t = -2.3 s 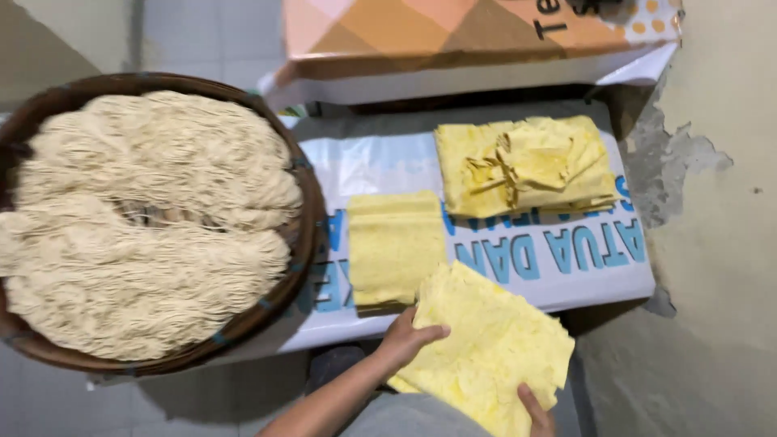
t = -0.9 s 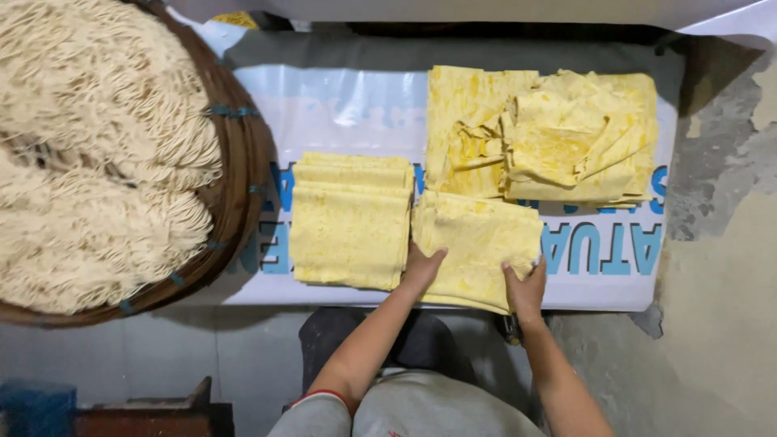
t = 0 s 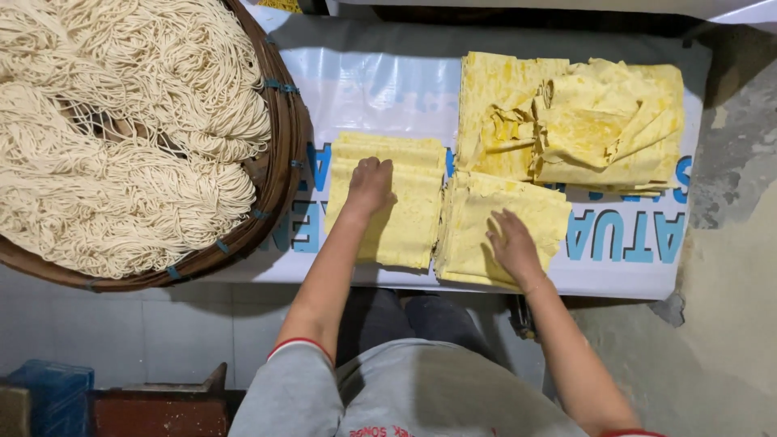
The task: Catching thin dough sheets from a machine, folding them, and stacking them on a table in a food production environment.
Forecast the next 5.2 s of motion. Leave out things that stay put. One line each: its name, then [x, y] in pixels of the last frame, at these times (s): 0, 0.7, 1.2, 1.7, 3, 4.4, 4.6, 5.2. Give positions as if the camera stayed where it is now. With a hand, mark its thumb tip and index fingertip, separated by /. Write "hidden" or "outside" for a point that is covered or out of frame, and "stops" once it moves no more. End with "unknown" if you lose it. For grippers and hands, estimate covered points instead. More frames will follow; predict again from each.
batch of folded yellow dough sheets: hidden [379, 212] [376, 206] [372, 216] [377, 213] [380, 211] [380, 204] [380, 192]
left hand: [390, 198]/[388, 169] [355, 189]/[323, 166] [354, 211]/[329, 196] [352, 214]/[327, 197] [351, 216]/[327, 204] [347, 215]/[326, 196] [344, 212]/[325, 196] [345, 205]/[329, 197]
right hand: [487, 237]/[490, 215] [413, 200]/[426, 155] [413, 206]/[415, 178] [400, 208]/[404, 206] [417, 215]/[427, 189] [416, 236]/[423, 223] [415, 225]/[422, 215] [404, 205]/[414, 199]

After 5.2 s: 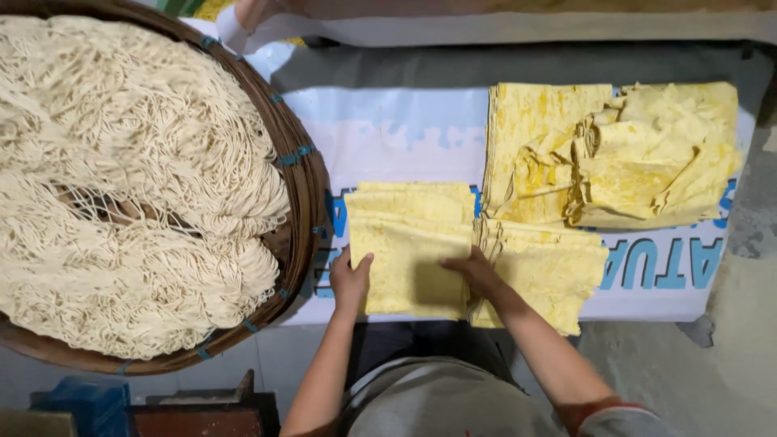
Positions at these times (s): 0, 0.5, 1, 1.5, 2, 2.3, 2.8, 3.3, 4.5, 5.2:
square stack of yellow dough sheets: [410, 245] [410, 245] [410, 245] [410, 245] [410, 245] [410, 245] [410, 245] [406, 253] [390, 259] [388, 261]
batch of folded yellow dough sheets: [409, 255] [412, 135] [412, 125] stops
left hand: [370, 258]/[352, 246] [360, 134]/[348, 121] [364, 128]/[348, 123] [373, 215]/[364, 221] [361, 141]/[371, 145] [384, 163]/[382, 153] [380, 240]/[353, 235] [383, 258]/[359, 252] [363, 267]/[346, 257] [475, 286]/[460, 259]
right hand: [436, 268]/[444, 253] [461, 140]/[473, 127] [448, 130]/[472, 117] [443, 227]/[466, 227] [470, 140]/[462, 151] [418, 172]/[423, 151] [436, 243]/[466, 224] [433, 258]/[455, 237] [424, 268]/[434, 261] [570, 285]/[617, 276]

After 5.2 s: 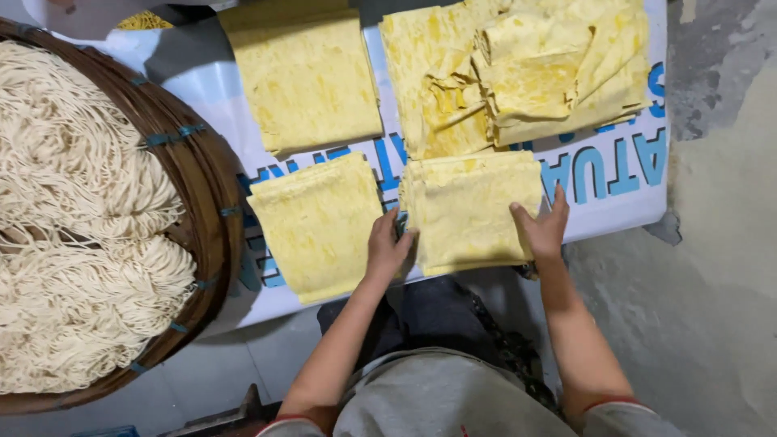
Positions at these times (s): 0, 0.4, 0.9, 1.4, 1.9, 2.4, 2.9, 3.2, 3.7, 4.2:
batch of folded yellow dough sheets: hidden hidden hidden [474, 209] [478, 226] [474, 214] [478, 229] [478, 224] [449, 225] [457, 223]
left hand: [415, 232]/[394, 208] [446, 223]/[419, 203] [461, 213]/[414, 181] [446, 206]/[424, 165] [463, 234]/[446, 200] [446, 207]/[434, 180] [460, 232]/[446, 204] [447, 223]/[449, 202] [420, 225]/[409, 211] [436, 235]/[415, 225]
right hand: [510, 206]/[557, 185] [500, 202]/[523, 200] [498, 205]/[514, 152] [487, 204]/[483, 150] [505, 211]/[497, 194] [488, 207]/[483, 178] [503, 222]/[490, 198] [499, 213]/[489, 182] [488, 204]/[486, 185] [501, 231]/[501, 220]

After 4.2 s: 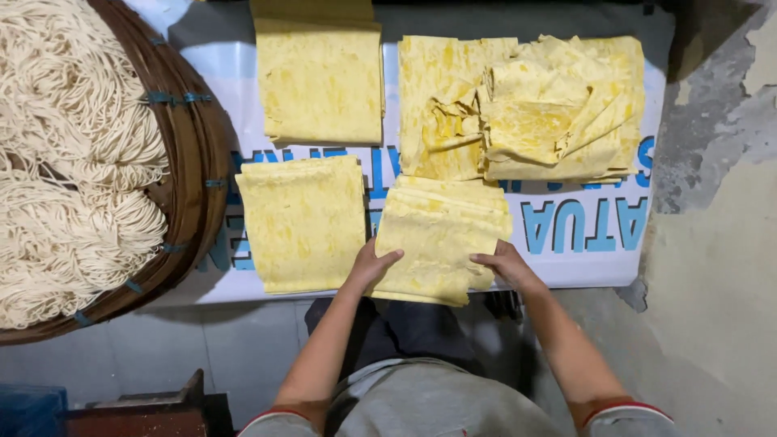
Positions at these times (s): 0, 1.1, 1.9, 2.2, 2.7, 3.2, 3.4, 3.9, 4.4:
batch of folded yellow dough sheets: [431, 245] [313, 71] stops
long torn dough sheet: hidden [385, 176] [372, 167] [373, 191] [407, 210] [443, 227] [448, 222] [446, 249] [457, 283]
left hand: [407, 252]/[391, 239] [276, 72]/[265, 67] [360, 194]/[358, 189] [371, 183]/[368, 190] [393, 251]/[395, 205] [417, 240]/[414, 224] [436, 229]/[418, 197] [437, 254]/[439, 233] [425, 292]/[431, 281]
right hand: [472, 261]/[474, 251] [352, 68]/[363, 51] [386, 181]/[390, 174] [391, 209]/[383, 209] [412, 237]/[410, 227] [459, 249]/[484, 210] [456, 243]/[466, 195] [449, 255]/[448, 253] [489, 284]/[485, 271]

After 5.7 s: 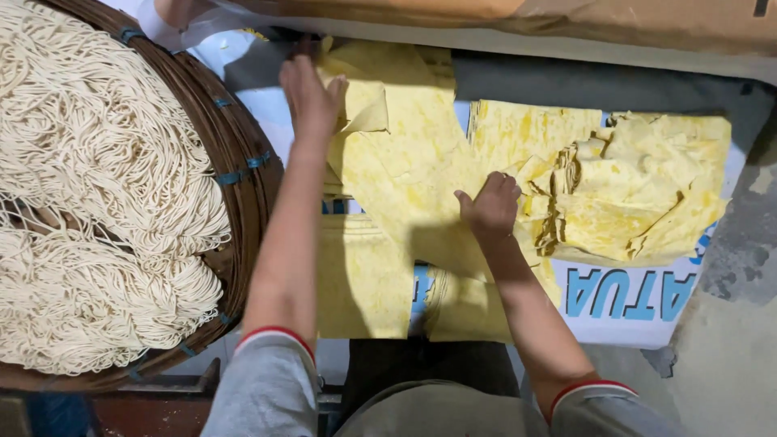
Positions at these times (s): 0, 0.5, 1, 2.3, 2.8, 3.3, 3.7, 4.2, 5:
ragged-edged stack of yellow dough sheets: [486, 303] [486, 303] [486, 303] [486, 303] [486, 303] [486, 303] [495, 300] [490, 296] [505, 348]
long torn dough sheet: [407, 164] [416, 174] [403, 172] [392, 165] [382, 127] [376, 129] stops
left hand: [340, 83]/[303, 70] [399, 205]/[380, 200] [447, 236]/[445, 236] [389, 203]/[383, 170] [391, 188]/[409, 140] [401, 193]/[399, 159] [459, 300]/[426, 269] [469, 298]/[426, 275] [477, 360]/[436, 328]
right hand: [455, 192]/[492, 185] [471, 231]/[506, 213] [469, 248]/[465, 238] [463, 262]/[466, 257] unknown

